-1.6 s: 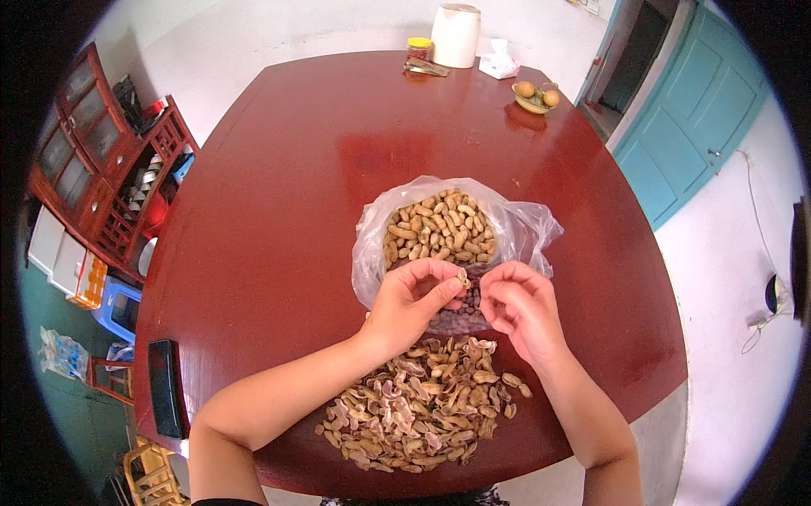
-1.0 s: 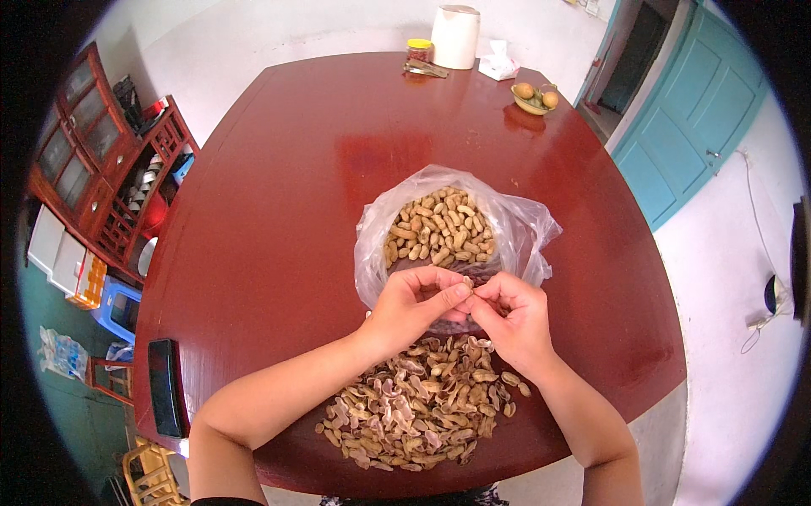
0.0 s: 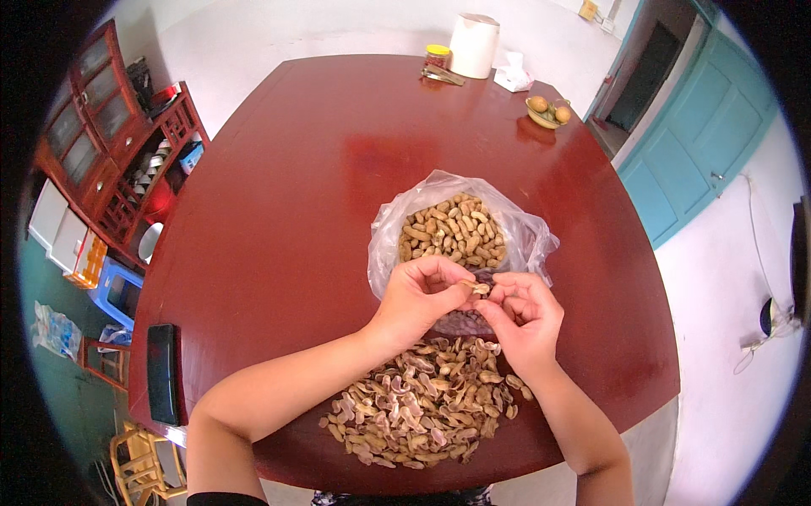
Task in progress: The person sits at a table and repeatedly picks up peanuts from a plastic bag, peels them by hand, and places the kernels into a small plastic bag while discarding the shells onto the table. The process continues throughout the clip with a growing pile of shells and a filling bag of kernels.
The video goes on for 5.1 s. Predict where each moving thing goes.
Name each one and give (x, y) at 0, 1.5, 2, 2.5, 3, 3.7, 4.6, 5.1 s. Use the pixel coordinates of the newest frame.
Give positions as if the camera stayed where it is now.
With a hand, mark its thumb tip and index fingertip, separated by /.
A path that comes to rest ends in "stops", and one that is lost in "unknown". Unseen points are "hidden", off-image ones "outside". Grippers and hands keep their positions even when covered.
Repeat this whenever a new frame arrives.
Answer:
peanut pod: hidden hidden (452, 268) (480, 296) (484, 298) (480, 298) (459, 280) (471, 279)
left hand: (467, 288)/(468, 281) (433, 278)/(445, 272) (445, 276)/(449, 260) (467, 298)/(467, 268) (473, 301)/(476, 283) (476, 308)/(472, 314) (458, 279)/(453, 291) (464, 289)/(458, 293)
right hand: (485, 300)/(492, 287) (453, 386)/(463, 378) (517, 297)/(520, 269) (489, 302)/(487, 287) (487, 302)/(488, 298) (487, 300)/(483, 297) (497, 284)/(491, 279) (495, 288)/(489, 280)

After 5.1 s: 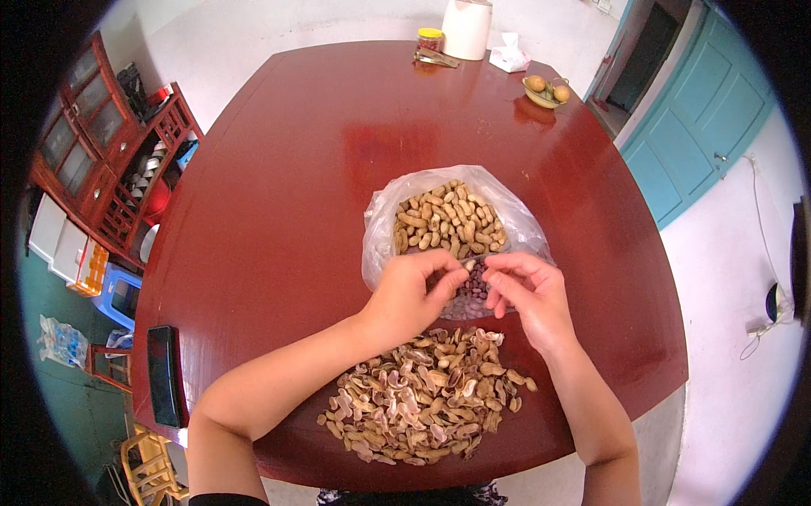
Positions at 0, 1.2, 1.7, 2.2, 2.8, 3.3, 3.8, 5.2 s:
peanut pod: hidden hidden hidden (477, 274) (478, 283) (490, 283) (480, 290) (494, 267)
left hand: (462, 277)/(456, 281) (427, 272)/(453, 253) (419, 264)/(430, 250) (466, 284)/(466, 269) (472, 286)/(474, 277) (468, 279)/(469, 273) (473, 290)/(465, 296) (451, 251)/(438, 260)
right hand: (495, 275)/(488, 267) (532, 284)/(519, 255) (523, 283)/(517, 258) (491, 287)/(492, 264) (479, 293)/(481, 286) (490, 288)/(493, 284) (483, 295)/(480, 297) (497, 272)/(493, 266)

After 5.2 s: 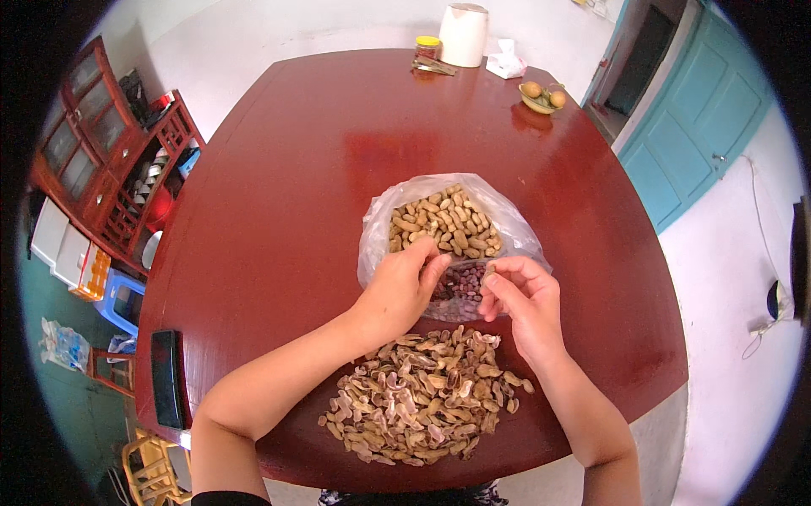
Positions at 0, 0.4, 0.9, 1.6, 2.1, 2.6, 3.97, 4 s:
peanut pod: hidden hidden hidden hidden (470, 284) (483, 282) (461, 255) (461, 255)
left hand: (447, 256)/(435, 265) (446, 262)/(436, 264) (443, 267)/(431, 277) (474, 309)/(460, 319) (469, 290)/(483, 253) (472, 291)/(474, 282) (455, 264)/(452, 268) (454, 265)/(451, 267)
right hand: (492, 276)/(488, 271) (479, 310)/(469, 298) (469, 322)/(463, 321) (503, 275)/(502, 262) (496, 286)/(491, 271) (486, 290)/(485, 277) (505, 274)/(509, 270) (504, 273)/(510, 270)

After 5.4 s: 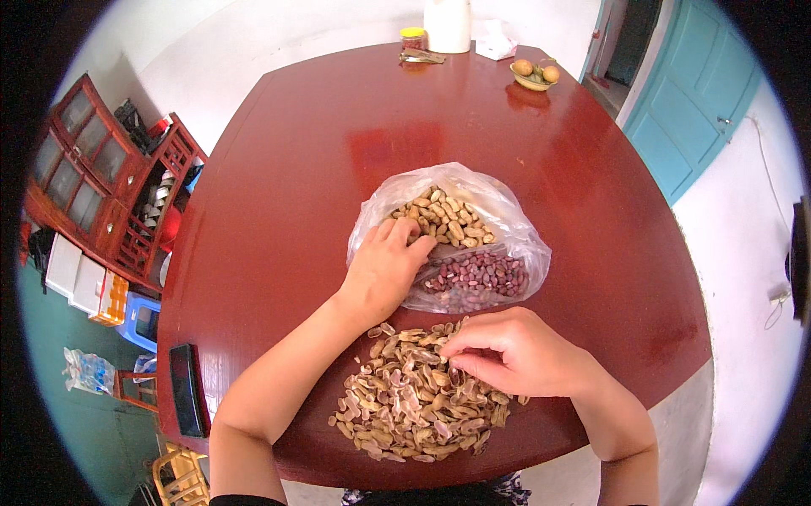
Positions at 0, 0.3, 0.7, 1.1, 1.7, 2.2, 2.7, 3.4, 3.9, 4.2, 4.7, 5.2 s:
peanut pod: hidden hidden hidden (444, 253) (466, 265) (483, 267) (480, 272) (475, 281) (480, 291) (480, 282) (470, 262) (473, 273)
left hand: (416, 261)/(430, 242) (421, 259)/(428, 243) (418, 256)/(421, 246) (448, 260)/(445, 247) (457, 266)/(461, 258) (451, 253)/(466, 257) (471, 279)/(476, 272) (468, 287)/(462, 288) (470, 299)/(475, 287) (475, 285)/(475, 279) (464, 262)/(477, 264) (467, 270)/(477, 275)
right hand: (461, 361)/(453, 354) (461, 357)/(456, 348) (469, 321)/(465, 317) (484, 278)/(480, 265) (472, 293)/(473, 277) (491, 276)/(491, 269) (485, 281)/(482, 269) (480, 285)/(479, 288) (487, 290)/(488, 293) (488, 282)/(487, 283) (500, 267)/(496, 262) (481, 281)/(478, 262)

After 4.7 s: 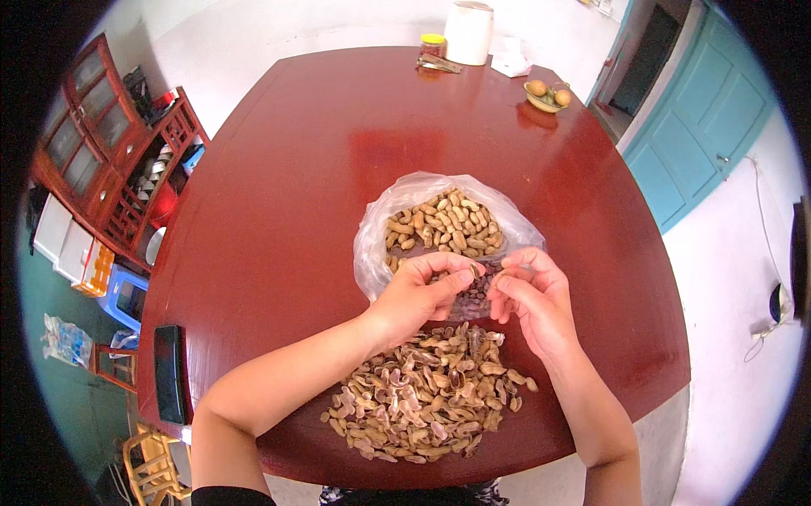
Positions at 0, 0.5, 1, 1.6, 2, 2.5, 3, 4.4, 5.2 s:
peanut pod: hidden hidden hidden hidden hidden hidden hidden (458, 302) (481, 280)
left hand: (470, 269)/(481, 273) (472, 278)/(480, 283) (474, 281)/(476, 286) (460, 279)/(458, 277) (464, 280)/(466, 284) (469, 283)/(471, 288) (467, 279)/(471, 284) (468, 258)/(497, 276) (473, 285)/(476, 280)
right hand: (504, 277)/(501, 273) (485, 289)/(485, 271) (486, 292)/(488, 284) (484, 291)/(482, 276) (476, 299)/(479, 287) (473, 297)/(481, 286) (474, 297)/(484, 293) (475, 310)/(471, 295) (486, 287)/(479, 275)

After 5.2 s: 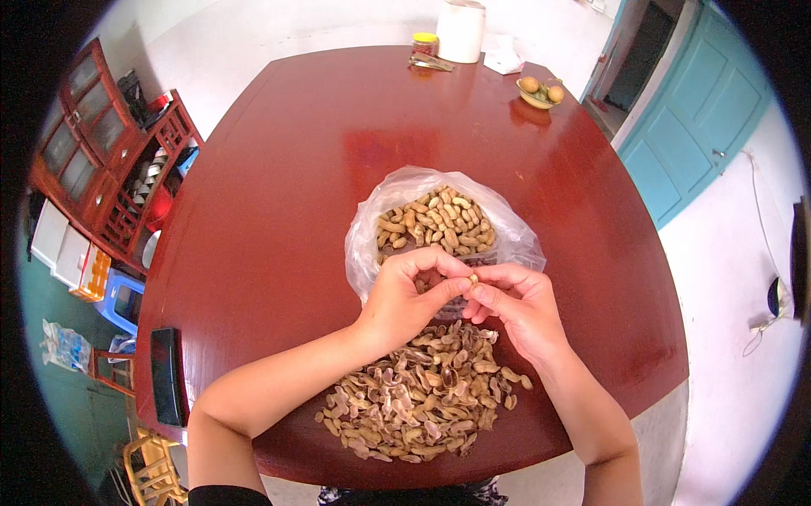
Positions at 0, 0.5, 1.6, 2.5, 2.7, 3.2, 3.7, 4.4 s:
peanut pod: hidden hidden hidden (448, 302) (471, 285) (478, 281) (476, 286) (454, 254)
left hand: (465, 284)/(468, 278) (465, 282)/(467, 285) (451, 268)/(456, 263) (432, 240)/(478, 246) (453, 263)/(474, 253) (466, 285)/(466, 278) (474, 299)/(466, 305) (453, 267)/(444, 280)
right hand: (478, 285)/(472, 273) (474, 293)/(480, 294) (480, 280)/(478, 267) (468, 314)/(453, 301) (477, 287)/(476, 284) (480, 282)/(478, 279) (479, 287)/(477, 289) (486, 268)/(478, 270)

